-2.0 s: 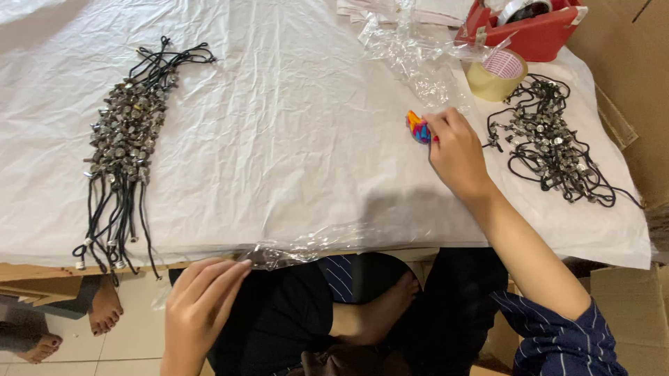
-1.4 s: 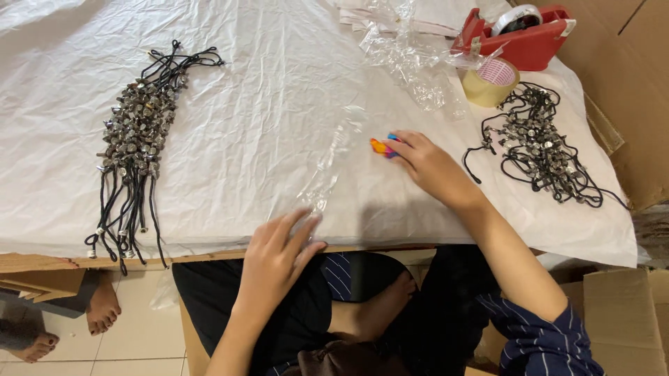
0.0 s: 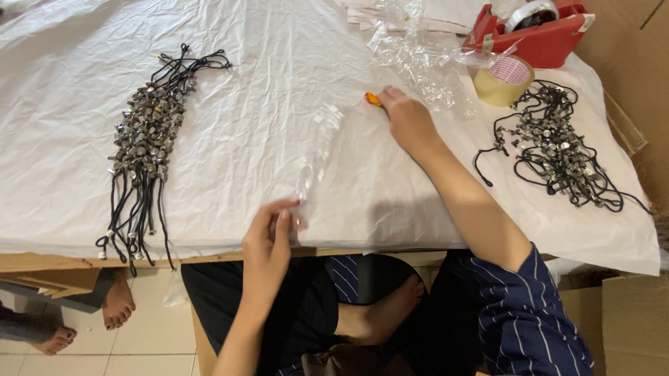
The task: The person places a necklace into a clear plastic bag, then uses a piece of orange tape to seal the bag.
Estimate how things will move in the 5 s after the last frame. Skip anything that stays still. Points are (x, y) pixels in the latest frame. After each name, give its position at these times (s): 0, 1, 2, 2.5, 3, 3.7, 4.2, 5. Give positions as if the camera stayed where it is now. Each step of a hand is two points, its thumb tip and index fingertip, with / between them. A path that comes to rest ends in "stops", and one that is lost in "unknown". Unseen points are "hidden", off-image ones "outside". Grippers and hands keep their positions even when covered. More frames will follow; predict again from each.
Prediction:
black cord necklace with silver beads: hidden hidden hidden (187, 42) (184, 15) (344, 100) stops
left hand: (287, 212)/(300, 201) (166, 187)/(151, 186) unknown
right hand: (390, 108)/(376, 98) (328, 158)/(315, 149) (316, 149)/(306, 121) (218, 125)/(216, 128) (300, 84)/(299, 76) (411, 72)/(423, 40) (378, 85)/(365, 83) (353, 104)/(332, 114)

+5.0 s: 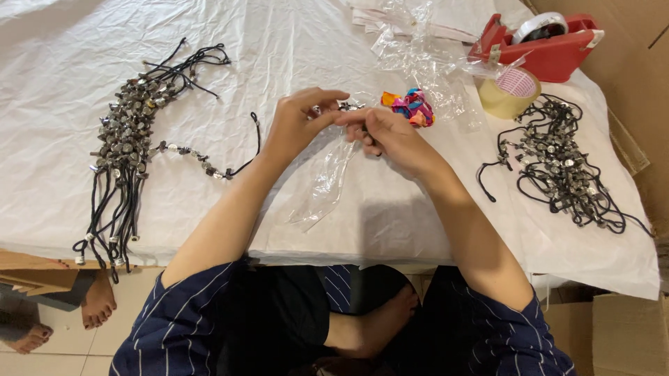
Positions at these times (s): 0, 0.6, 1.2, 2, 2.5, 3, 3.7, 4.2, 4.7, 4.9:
left hand: (346, 114)/(345, 98) (351, 114)/(346, 106) (351, 118)/(349, 108) (351, 119)/(349, 107) (349, 112)/(348, 105) (349, 115)/(351, 116) (352, 118)/(352, 112) (354, 121)/(353, 118) (356, 118)/(340, 105) (356, 116)/(339, 104)
right hand: (363, 113)/(339, 121) (369, 109)/(369, 100) (360, 113)/(364, 102) (354, 115)/(353, 108) (351, 116)/(352, 107) (358, 119)/(356, 116) (361, 114)/(358, 114) stops

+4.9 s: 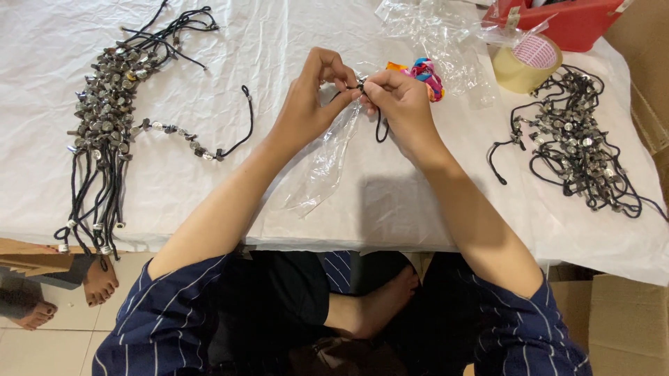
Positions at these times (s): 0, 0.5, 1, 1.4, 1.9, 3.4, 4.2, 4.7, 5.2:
black cord necklace with silver beads: (361, 88) (357, 89) (361, 94) (350, 90) (351, 82) (359, 45) (357, 44) (361, 39) (370, 41)
left hand: (358, 90)/(339, 76) (358, 96)/(353, 76) (356, 93)/(356, 92) (347, 80)/(343, 81) (343, 80)/(343, 78) outside outside outside (231, 5)/(230, 11)
right hand: (367, 86)/(364, 90) (364, 93)/(365, 94) (366, 93)/(365, 93) (346, 100)/(352, 85) (365, 86)/(354, 81) (387, 67)/(396, 33) (400, 51)/(397, 43) (406, 47)/(404, 42) (417, 42)/(418, 36)

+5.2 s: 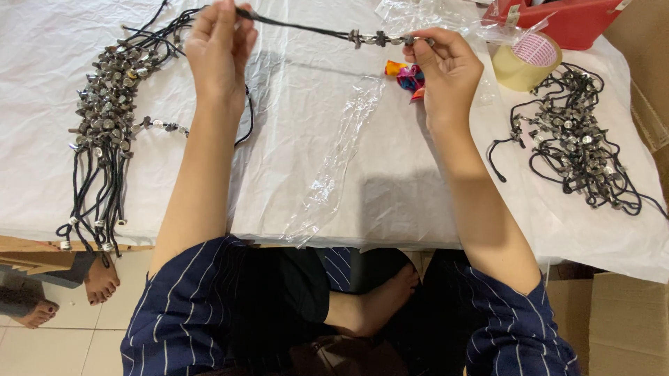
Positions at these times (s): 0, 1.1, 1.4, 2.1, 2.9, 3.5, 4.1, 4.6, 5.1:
black cord necklace with silver beads: (370, 39) (363, 70) (363, 69) (359, 77) (360, 82) (365, 75) (360, 95) (355, 80) (356, 86)
left hand: (231, 3)/(230, 9) (356, 87)/(358, 65) (351, 76)/(356, 61) (361, 94)/(361, 63) (360, 98)/(360, 81) (353, 83)/(357, 72) (354, 95)/(360, 87) (348, 90)/(348, 73) (345, 91)/(351, 80)
right hand: (417, 40)/(418, 33) (386, 66)/(383, 59) (382, 68)/(382, 58) (383, 68)/(383, 62) (365, 89)/(368, 69) (380, 81)/(384, 67) (346, 112)/(347, 59) (371, 90)/(358, 75) (361, 92)/(370, 83)

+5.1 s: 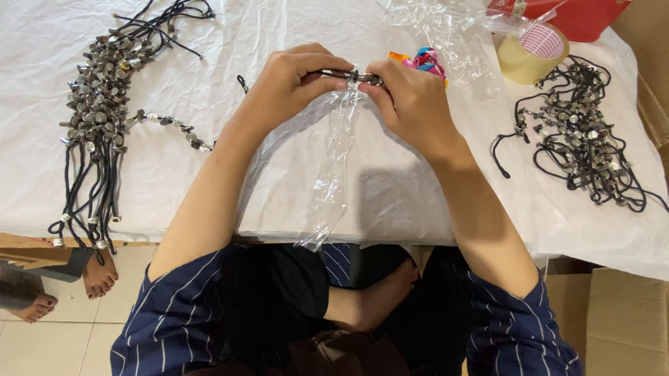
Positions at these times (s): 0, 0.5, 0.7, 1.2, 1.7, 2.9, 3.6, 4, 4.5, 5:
black cord necklace with silver beads: (358, 77) (359, 78) (371, 70) (391, 62) (386, 52) (363, 65) (344, 75) (350, 81) (351, 59) (358, 55)
left hand: (346, 82)/(352, 71) (340, 75)/(349, 72) (333, 74)/(340, 65) (299, 46)/(297, 50) (279, 20)/(281, 21) outside (254, 2)/(258, 24) (332, 94)/(326, 77) (330, 66)/(329, 37) (335, 74)/(333, 45)
right hand: (363, 83)/(372, 74) (368, 86)/(367, 72) (384, 75)/(379, 59) (406, 70)/(402, 42) (404, 67)/(402, 56) (393, 80)/(385, 66) (374, 78)/(373, 71) (376, 79)/(371, 71) (380, 71)/(381, 60) (390, 61)/(394, 50)

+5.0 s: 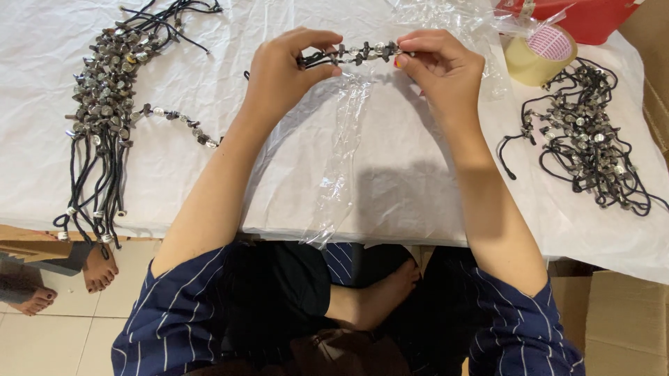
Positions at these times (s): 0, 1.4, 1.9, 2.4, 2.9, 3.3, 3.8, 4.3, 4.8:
black cord necklace with silver beads: (366, 52) (357, 82) (365, 80) (351, 84) (355, 86) (358, 84) (359, 92) (357, 84) (356, 77)
left hand: (341, 71)/(340, 41) (342, 79)/(358, 65) (344, 79)/(356, 67) (341, 86)/(354, 77) (346, 87)/(350, 80) (346, 83)/(349, 78) (359, 100)/(358, 90) (348, 88)/(341, 85) (344, 82)/(339, 79)
right hand: (397, 58)/(402, 47) (354, 113)/(362, 58) (359, 90)/(358, 65) (354, 93)/(369, 92) (350, 100)/(366, 101) (359, 95)/(364, 96) (356, 101)/(364, 105) (367, 91)/(353, 79) (374, 87)/(362, 72)

